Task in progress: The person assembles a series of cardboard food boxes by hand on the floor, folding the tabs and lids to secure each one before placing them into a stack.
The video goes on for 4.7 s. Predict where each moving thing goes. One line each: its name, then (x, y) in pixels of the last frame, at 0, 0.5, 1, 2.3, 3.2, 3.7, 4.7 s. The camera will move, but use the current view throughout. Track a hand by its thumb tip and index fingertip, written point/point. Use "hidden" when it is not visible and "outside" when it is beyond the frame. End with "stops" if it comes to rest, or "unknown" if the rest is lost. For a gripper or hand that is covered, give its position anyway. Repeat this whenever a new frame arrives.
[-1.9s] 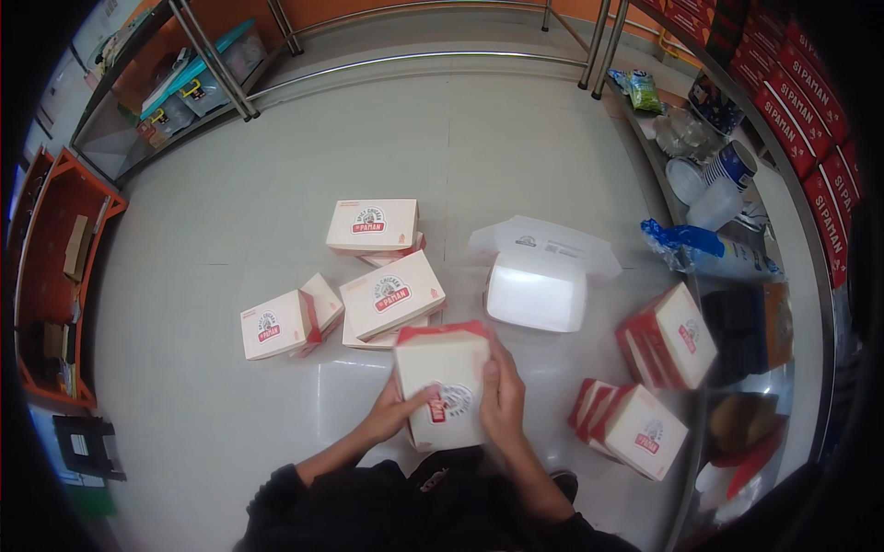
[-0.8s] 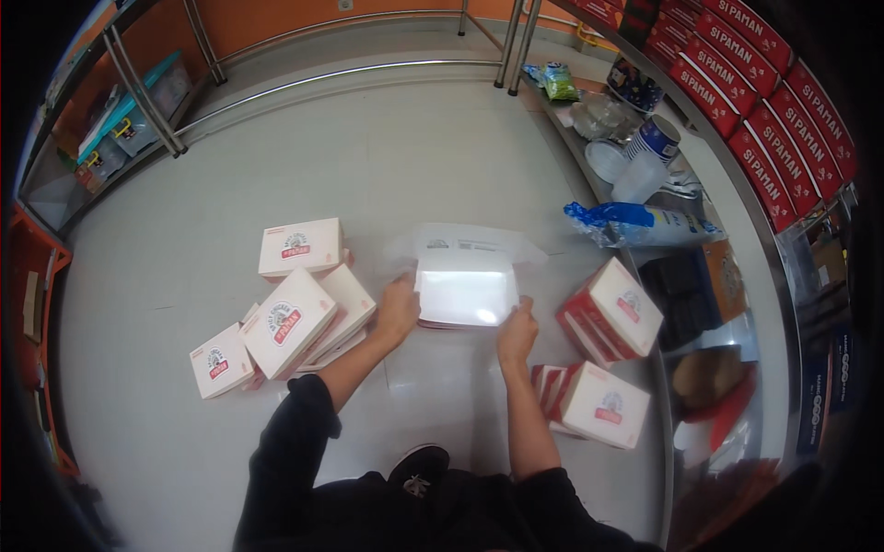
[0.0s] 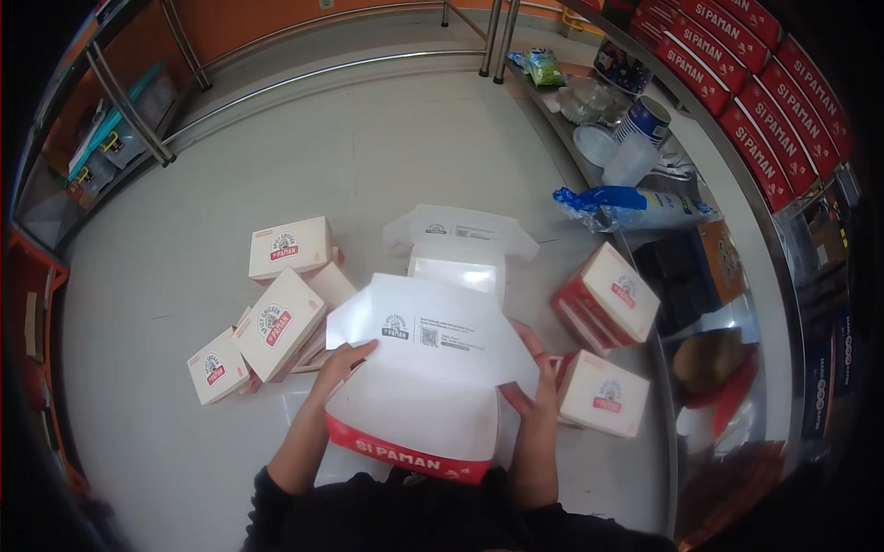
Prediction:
cream and red cardboard food box: (418, 384) (441, 377) (432, 402) (437, 424) (425, 400) (404, 417) (418, 392)
left hand: (373, 341)/(381, 347) (298, 366)/(369, 331) (393, 335)/(399, 335) (395, 344)/(391, 342) (369, 354)/(380, 343) (390, 410)/(393, 373) (370, 371)/(357, 366)
right hand: (543, 354)/(500, 321) (508, 328)/(480, 346) (496, 343)/(486, 324) (471, 359)/(473, 356) (490, 347)/(480, 339) (443, 410)/(456, 365) (484, 365)/(480, 347)

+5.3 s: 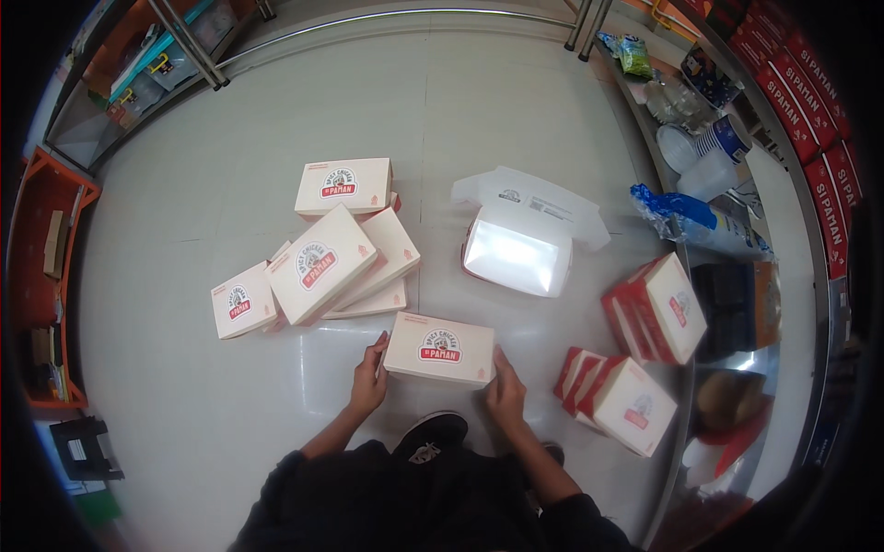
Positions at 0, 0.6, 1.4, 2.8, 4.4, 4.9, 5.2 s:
cream and red cardboard food box: (441, 351) (443, 359) (441, 357) (437, 359) (432, 374) stops
left hand: (385, 361)/(387, 343) (395, 358)/(395, 334) (383, 343)/(390, 324) (378, 358)/(389, 342) (400, 390)/(397, 354) (400, 390)/(391, 351) (413, 387)/(401, 339)
right hand: (500, 377)/(498, 353) (491, 373)/(505, 346) (492, 380)/(495, 345) (484, 383)/(493, 348) (465, 403)/(470, 375) (460, 411)/(454, 384) (460, 415)/(459, 374)

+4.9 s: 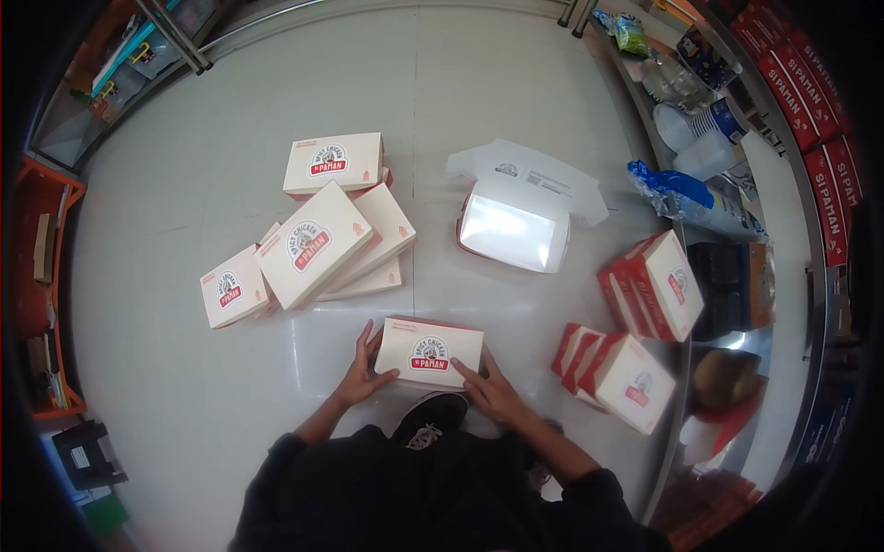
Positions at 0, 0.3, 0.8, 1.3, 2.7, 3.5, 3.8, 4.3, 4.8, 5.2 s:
cream and red cardboard food box: (430, 353) (433, 357) (418, 344) (415, 361) (415, 400) (405, 404) (430, 350) (433, 346) (405, 338) (362, 347)
left hand: (398, 370)/(387, 330) (411, 367)/(397, 318) (431, 361)/(406, 291) (417, 379)/(419, 324) (437, 375)/(437, 366) (421, 342)/(425, 351) (450, 361)/(437, 284) (440, 333)/(419, 304) (415, 355)/(410, 338) (333, 363)/(330, 343)
right hand: (460, 390)/(453, 363) (459, 394)/(458, 352) (445, 391)/(458, 351) (500, 345)/(478, 294) (508, 350)/(490, 330) (512, 344)/(487, 331) (538, 292)/(516, 292) (482, 313)/(498, 294) (454, 330)/(457, 313) (510, 303)/(520, 289)

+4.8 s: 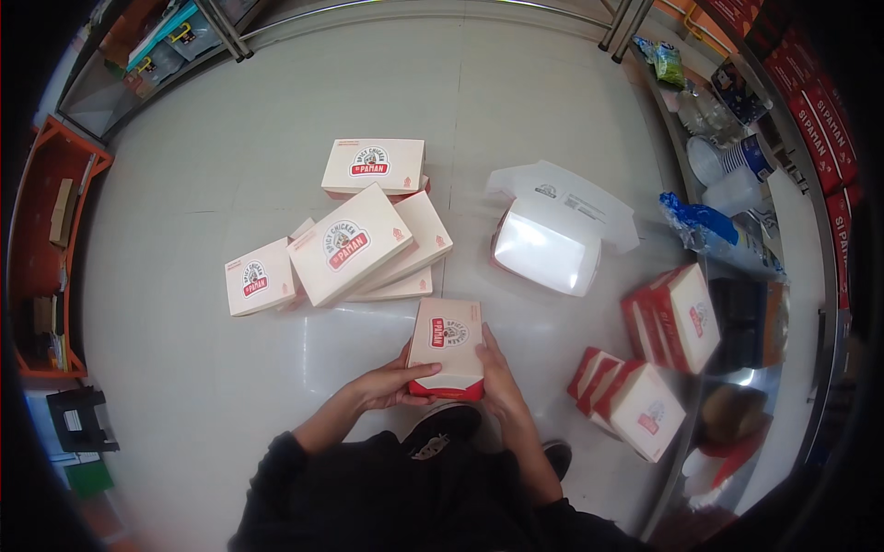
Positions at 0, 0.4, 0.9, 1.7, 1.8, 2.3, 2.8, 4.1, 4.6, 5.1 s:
cream and red cardboard food box: (447, 349) (389, 353) (405, 368) stops
cream and red cardboard food box: (550, 240) (550, 240) (553, 241) (514, 285) (511, 301) (524, 360) (514, 365) (531, 388) (529, 383) (530, 366)
left hand: (439, 366)/(433, 348) (352, 365)/(350, 344) (496, 248)/(484, 233) (460, 234)/(453, 226) (461, 245)/(461, 228) (471, 298)/(465, 252) (357, 309)/(492, 241) (463, 264)/(452, 280) (462, 276)/(457, 293) (463, 300)/(471, 291)
right hand: (478, 344)/(481, 328) (535, 322)/(546, 310) (586, 272)/(592, 268) (630, 313)/(615, 301) (642, 319)/(625, 300) (545, 329)/(545, 300) (575, 301)/(546, 304) (582, 324)/(570, 304) (597, 311)/(566, 331) (557, 339)/(541, 334)

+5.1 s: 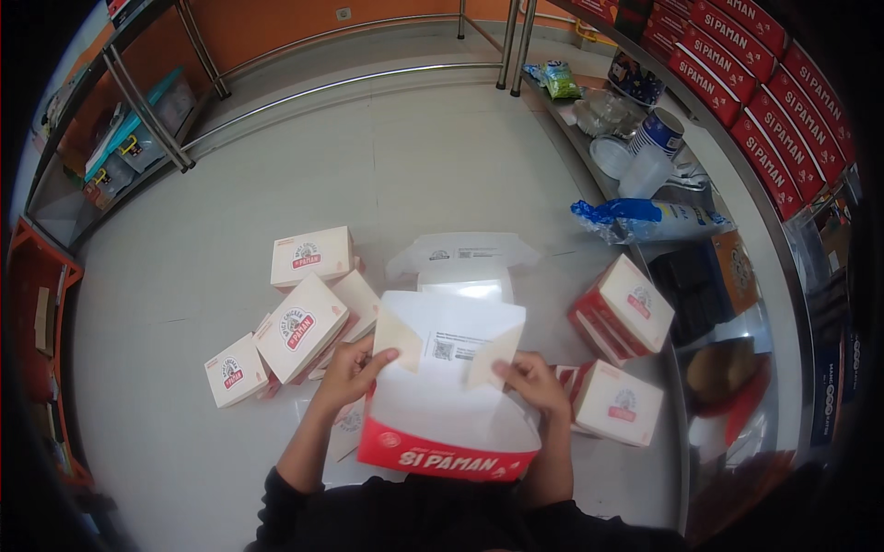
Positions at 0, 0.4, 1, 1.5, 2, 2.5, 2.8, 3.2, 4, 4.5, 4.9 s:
cream and red cardboard food box: (447, 388) (449, 402) (440, 426) (446, 419) (450, 404) (444, 405) (433, 444) (440, 425) (460, 392) (459, 374) (454, 377)
left hand: (396, 352)/(404, 344) (385, 356)/(394, 353) (401, 350)/(399, 343) (412, 347)/(400, 326) (426, 368)/(426, 348) (419, 390)/(416, 387) (431, 389)/(419, 376) (409, 394)/(410, 391) (396, 370)/(390, 368) (407, 382)/(402, 376) (408, 379)/(402, 369)
right hand: (495, 365)/(483, 365) (501, 352)/(487, 351) (490, 353)/(484, 347) (479, 361)/(480, 355) (498, 362)/(496, 358) (496, 376)/(492, 353) (452, 437)/(459, 424) (488, 405)/(490, 402) (519, 378)/(523, 358) (512, 387)/(513, 365) (500, 384)/(506, 362)

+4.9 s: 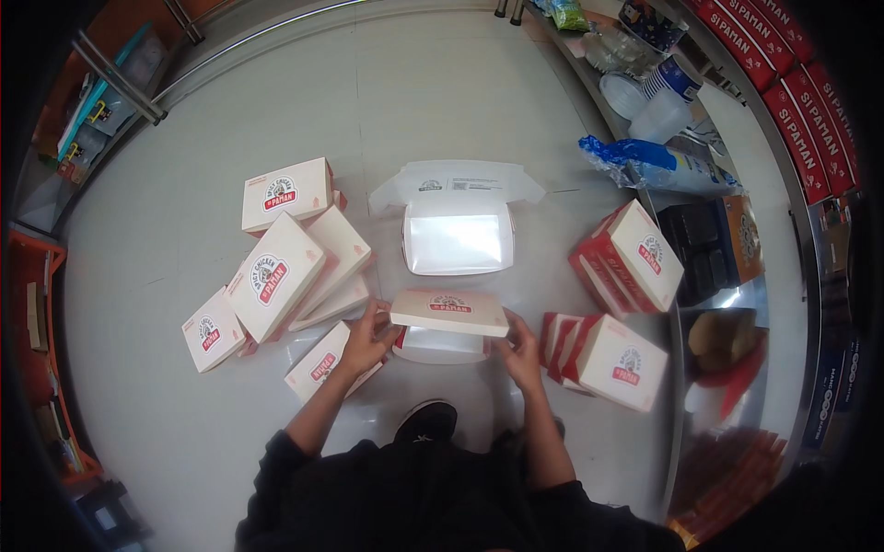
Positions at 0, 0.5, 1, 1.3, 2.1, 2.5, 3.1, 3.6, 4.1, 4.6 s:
cream and red cardboard food box: (446, 323) (445, 323) (451, 322) (449, 323) (444, 325) (445, 328) (333, 375) (316, 376) (362, 452) (362, 452)
left hand: (396, 326)/(389, 315) (390, 332)/(394, 295) (395, 306)/(395, 306) (396, 307)/(395, 305) (406, 360)/(414, 327) (419, 360)/(434, 315) (346, 416)/(344, 365) (338, 410)/(314, 370) (392, 285)/(378, 257) (409, 228)/(397, 215)
right hand: (496, 332)/(502, 307) (494, 337)/(500, 306) (494, 313)/(491, 308) (489, 311)/(487, 307) (476, 365)/(469, 338) (492, 366)/(472, 343) (420, 385)/(396, 370) (391, 378)/(374, 365) (532, 264)/(544, 254) (513, 233)/(516, 221)

